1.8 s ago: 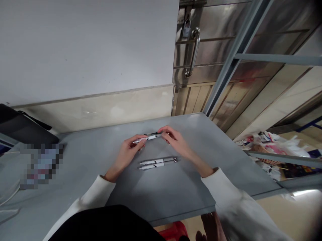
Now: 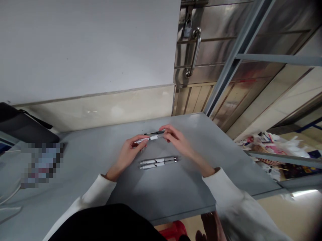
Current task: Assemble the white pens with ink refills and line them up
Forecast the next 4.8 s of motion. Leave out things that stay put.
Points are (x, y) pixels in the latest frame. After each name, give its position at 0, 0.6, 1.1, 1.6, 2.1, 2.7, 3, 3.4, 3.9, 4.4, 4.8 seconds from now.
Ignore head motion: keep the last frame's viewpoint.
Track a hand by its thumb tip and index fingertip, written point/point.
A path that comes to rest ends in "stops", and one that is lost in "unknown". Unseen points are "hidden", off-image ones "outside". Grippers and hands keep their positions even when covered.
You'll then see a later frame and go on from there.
white pen with grey grip: (151, 137) (152, 138) (150, 141) (145, 145) (170, 121) (181, 125) stops
left hand: (148, 140)/(151, 139) (149, 140)/(151, 139) (150, 142)/(151, 142) (148, 139)/(149, 147) (148, 140)/(149, 146) (147, 139)/(148, 145) (147, 139)/(148, 145) (147, 139)/(148, 145) (145, 139)/(136, 148) stops
right hand: (163, 132)/(160, 132) (163, 133)/(159, 134) (162, 131)/(159, 136) (154, 135)/(151, 136) (178, 109)/(174, 115) (193, 107)/(195, 119) (194, 106)/(195, 119) stops

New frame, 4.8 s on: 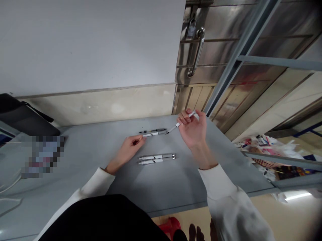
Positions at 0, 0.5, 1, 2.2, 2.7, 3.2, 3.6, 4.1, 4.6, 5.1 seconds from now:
white pen with grey grip: (181, 122) (175, 122) (150, 138) (156, 155) stops
left hand: (147, 138)/(136, 145) (145, 135)/(145, 135) (147, 137)/(147, 137) (147, 151)/(148, 152) (144, 136)/(145, 135) (152, 133)/(153, 134) (143, 131)/(145, 132) (144, 133)/(146, 134) (144, 134)/(148, 136) (143, 131)/(144, 139)
right hand: (196, 105)/(194, 116) (177, 112)/(178, 115) (150, 139)/(150, 138) (161, 151)/(162, 151) (162, 141)/(164, 145) (165, 136)/(166, 137) (161, 134)/(160, 130) (158, 134)/(157, 135) (163, 133)/(160, 138) (160, 134)/(159, 136)

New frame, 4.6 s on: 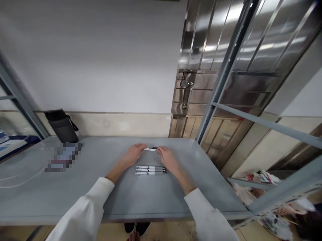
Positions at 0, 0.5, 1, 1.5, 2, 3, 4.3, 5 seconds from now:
right hand: (159, 150)/(156, 154) (156, 151)/(155, 152) (156, 149)/(155, 148) (154, 149)/(154, 150) (156, 149)/(156, 147) (157, 149)/(156, 148) (164, 143)/(163, 144) (164, 142)/(163, 150)

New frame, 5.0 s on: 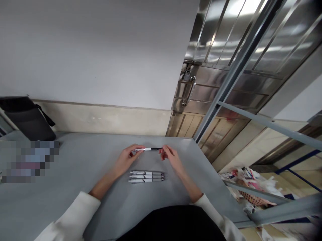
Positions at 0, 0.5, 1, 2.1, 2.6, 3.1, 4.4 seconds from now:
thin black ink refill: (155, 149) (157, 145) (157, 144) (160, 143) (163, 141) (164, 141) (161, 141)
right hand: (163, 144)/(162, 152) (164, 146)/(163, 145) (164, 145)/(163, 145) (167, 143)/(165, 145) (172, 140)/(169, 149) (172, 141)/(169, 147) (168, 143)/(168, 143)

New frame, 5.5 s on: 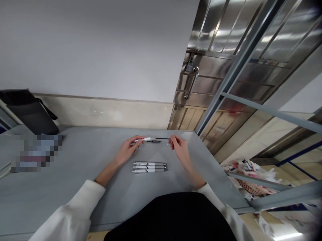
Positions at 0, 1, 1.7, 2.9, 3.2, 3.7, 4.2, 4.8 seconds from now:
white pen with grey grip: (145, 139) (149, 143) (146, 140) (149, 142) (150, 144) stops
grey pen grip tip: hidden hidden (168, 138) (160, 141) hidden hidden hidden hidden
left hand: (143, 141)/(146, 139) (147, 144)/(150, 142) (145, 141)/(146, 139) (148, 143)/(149, 142) (148, 145)/(150, 143) (148, 146)/(150, 143) (147, 145)/(149, 143) (148, 147)/(149, 146)
right hand: (171, 135)/(171, 144) (162, 139)/(160, 146) (171, 134)/(168, 138) (160, 141)/(158, 141) stops

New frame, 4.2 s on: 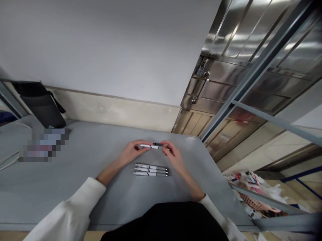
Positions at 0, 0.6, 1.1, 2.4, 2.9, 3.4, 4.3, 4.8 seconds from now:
white pen with grey grip: (152, 147) (153, 148) (148, 149) (176, 142) (176, 143) (176, 143) (177, 142) (172, 143)
left hand: (151, 148)/(153, 145) (151, 150)/(152, 148) (151, 142)/(152, 149) (148, 147)/(146, 151) (148, 148)/(146, 152) (148, 149)/(146, 153) (148, 150)/(146, 154) (148, 148)/(148, 151)
right hand: (163, 145)/(160, 145) (164, 145)/(161, 145) (159, 145)/(155, 144) (187, 133)/(188, 138) (188, 134)/(188, 138) (190, 133)/(189, 137) (192, 134)/(191, 136) (179, 132)/(179, 134)

